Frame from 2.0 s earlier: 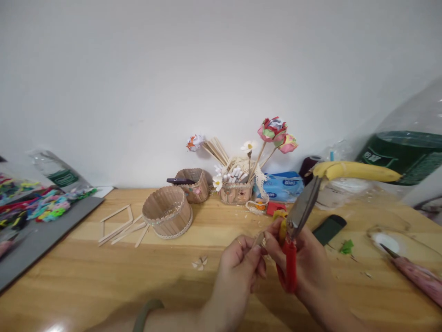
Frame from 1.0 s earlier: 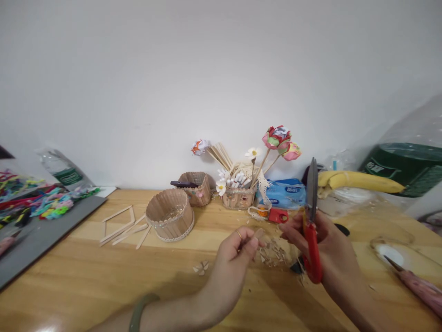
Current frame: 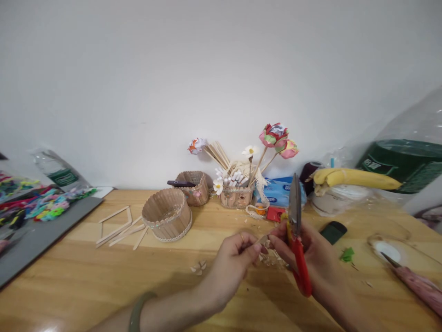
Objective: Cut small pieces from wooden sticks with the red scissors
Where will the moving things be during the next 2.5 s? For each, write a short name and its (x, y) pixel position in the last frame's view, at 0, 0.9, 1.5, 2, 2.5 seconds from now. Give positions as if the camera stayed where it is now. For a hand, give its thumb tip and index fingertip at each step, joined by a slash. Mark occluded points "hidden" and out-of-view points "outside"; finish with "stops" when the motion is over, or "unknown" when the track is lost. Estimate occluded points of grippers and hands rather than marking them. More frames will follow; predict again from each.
red and yellow scissors: (296, 236) (284, 243) (278, 247) (277, 251) (279, 253)
short wooden stick: (264, 240) (259, 232) (240, 212) (245, 218) (246, 220)
left hand: (264, 242)/(260, 254) (260, 232)/(263, 242) (245, 213)/(242, 218) (249, 218)/(244, 229) (251, 222)/(246, 233)

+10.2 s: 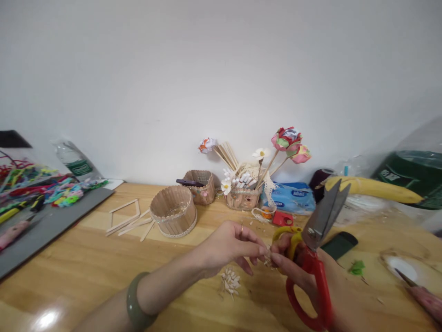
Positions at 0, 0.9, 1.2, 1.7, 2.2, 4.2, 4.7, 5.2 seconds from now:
red and yellow scissors: (309, 247) (316, 247) (289, 245) (300, 245) (306, 254) hidden (283, 263) (281, 261)
short wooden stick: (268, 254) (274, 268) (254, 238) (261, 244) (270, 254) (248, 219) stops
left hand: (270, 254)/(266, 256) (273, 270)/(272, 270) (257, 238)/(254, 239) (260, 246)/(259, 246) (274, 253)/(270, 256) (249, 220)/(247, 221) stops
right hand: (268, 251)/(279, 258) (274, 260)/(283, 263) (275, 264)/(287, 268) (276, 249)/(285, 252) (271, 257)/(279, 261) unknown

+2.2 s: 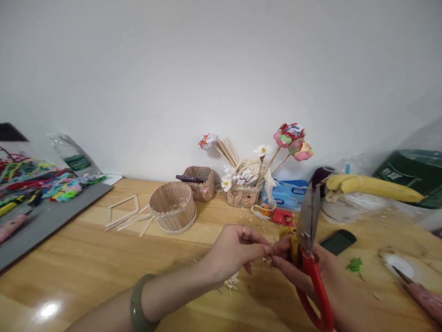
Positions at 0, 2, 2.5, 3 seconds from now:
red and yellow scissors: (306, 251) hidden (282, 259) (281, 258)
short wooden stick: (270, 251) (248, 216) stops
left hand: (275, 250)/(270, 252) (250, 217)/(247, 218) stops

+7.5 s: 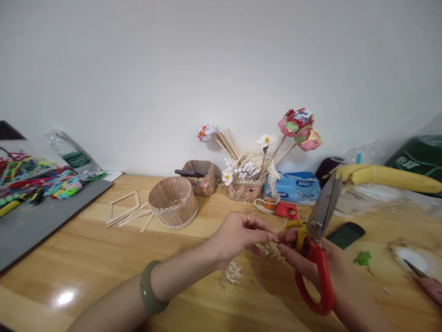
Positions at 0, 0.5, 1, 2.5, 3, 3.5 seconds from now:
red and yellow scissors: (314, 240) (318, 241) (318, 241) (286, 249) (288, 251) (289, 252)
small wooden piece: (277, 240) (278, 243) (276, 247) (257, 208) stops
left hand: (280, 238)/(273, 237) (280, 243)/(276, 244) (278, 248)/(275, 249) (260, 209)/(255, 210) stops
right hand: (276, 242)/(281, 245) (278, 246)/(286, 249) (274, 247)/(284, 250) (270, 254)/(283, 271) (272, 262)/(285, 275) (272, 267)/(289, 276)

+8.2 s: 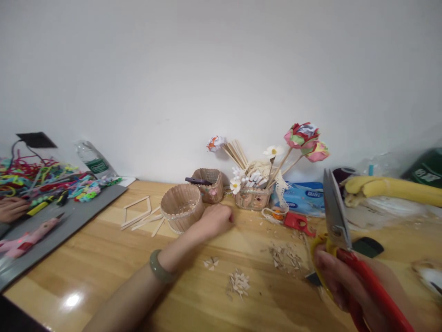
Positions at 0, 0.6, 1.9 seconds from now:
red and yellow scissors: (341, 247) (307, 259) (304, 265)
long flat wooden stick: hidden (268, 240) (278, 252)
left hand: (231, 223)/(233, 225) (285, 233)/(267, 225) (296, 249)/(274, 240)
right hand: (313, 248)/(333, 288) (301, 272)/(295, 281) (296, 280)/(284, 279)

